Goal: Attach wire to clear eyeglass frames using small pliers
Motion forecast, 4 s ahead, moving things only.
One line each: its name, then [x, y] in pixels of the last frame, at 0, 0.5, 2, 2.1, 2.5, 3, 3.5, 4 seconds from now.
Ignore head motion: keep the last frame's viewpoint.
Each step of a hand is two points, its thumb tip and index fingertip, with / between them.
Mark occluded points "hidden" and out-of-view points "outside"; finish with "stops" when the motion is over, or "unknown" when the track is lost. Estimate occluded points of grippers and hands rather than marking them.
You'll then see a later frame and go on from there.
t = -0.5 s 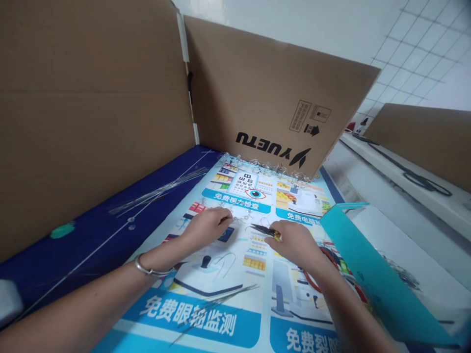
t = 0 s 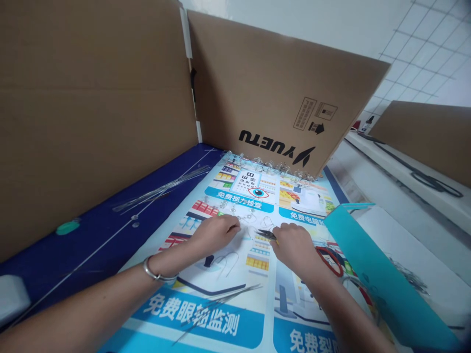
small yellow-handled pliers: [270, 235] [269, 235] [269, 238] [269, 239] [268, 239] [263, 230] [262, 232] [257, 235]
right hand: [275, 240]/[277, 239] [278, 238]/[278, 240] [276, 243]/[278, 244] [276, 244]/[279, 244] [280, 242]/[280, 246] [270, 236]/[273, 237] [261, 237]/[265, 237] [257, 242]/[262, 243]

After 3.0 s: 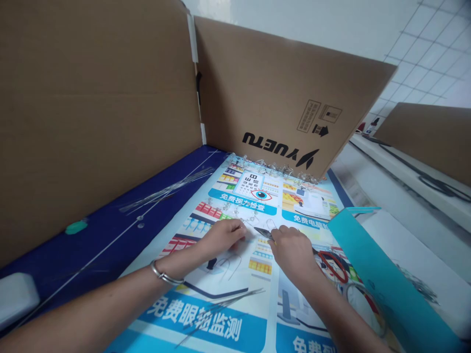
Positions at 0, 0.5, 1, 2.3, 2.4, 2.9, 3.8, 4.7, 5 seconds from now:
clear frame piece with thin wire: hidden hidden hidden hidden hidden [220, 217] [232, 245] [238, 241] [238, 243]
left hand: [247, 230]/[245, 238] [239, 223]/[237, 228] [243, 224]/[241, 228] [213, 197]/[212, 197] [215, 197]/[215, 197] [208, 204]/[224, 198] [230, 222]/[230, 228] [238, 222]/[237, 225] [239, 224]/[241, 225]
right hand: [273, 240]/[276, 240] [264, 240]/[268, 241] [260, 245]/[265, 247] [260, 240]/[261, 242] [260, 239]/[262, 242] [260, 238]/[261, 241] [261, 237]/[262, 240] stops

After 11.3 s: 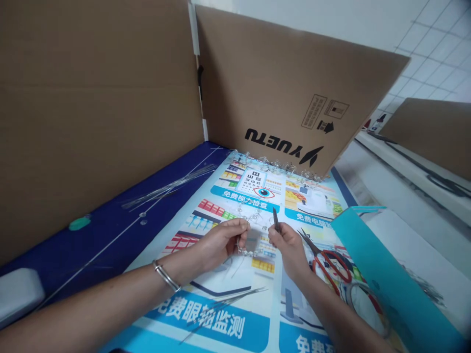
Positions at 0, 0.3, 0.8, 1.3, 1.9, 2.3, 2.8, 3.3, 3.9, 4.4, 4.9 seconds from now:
small yellow-handled pliers: [277, 224] [269, 229] [270, 230] [263, 235] [268, 232] [263, 239] [264, 237] [265, 236] [264, 236] [263, 237] [256, 244]
clear frame piece with thin wire: [250, 251] [249, 252] [254, 260] [251, 267] [243, 246] [243, 251] [239, 249] [237, 254] [234, 254] [235, 249] [234, 239]
left hand: [248, 228]/[249, 230] [248, 230]/[249, 232] [252, 236]/[253, 240] [255, 240]/[255, 242] [244, 222]/[245, 224] [245, 226]/[246, 227] [244, 224]/[244, 229] [247, 231]/[250, 232] [247, 222]/[252, 227] [245, 218]/[247, 227] [240, 213]/[243, 221]
right hand: [271, 232]/[271, 235] [265, 238]/[265, 238] [266, 238]/[266, 244] [260, 244]/[265, 252] [266, 239]/[267, 242] [263, 245]/[265, 246] [266, 242]/[272, 249] [266, 240]/[269, 245] [265, 241]/[267, 247] [263, 243]/[265, 246] [259, 249]/[261, 251]

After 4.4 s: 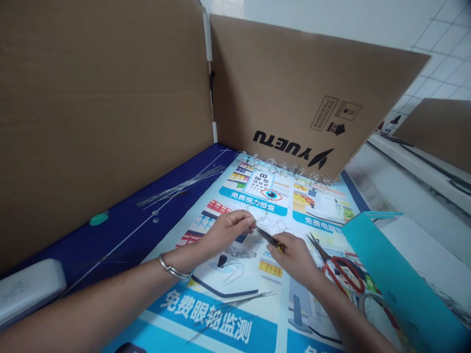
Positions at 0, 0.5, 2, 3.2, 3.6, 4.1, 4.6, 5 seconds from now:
small yellow-handled pliers: [272, 240] [264, 247] [268, 243] stops
clear frame piece with thin wire: [244, 251] [244, 241] [247, 241] stops
left hand: [254, 220]/[256, 229] [249, 215]/[252, 223] [251, 226]/[256, 226] [249, 230]/[256, 231] stops

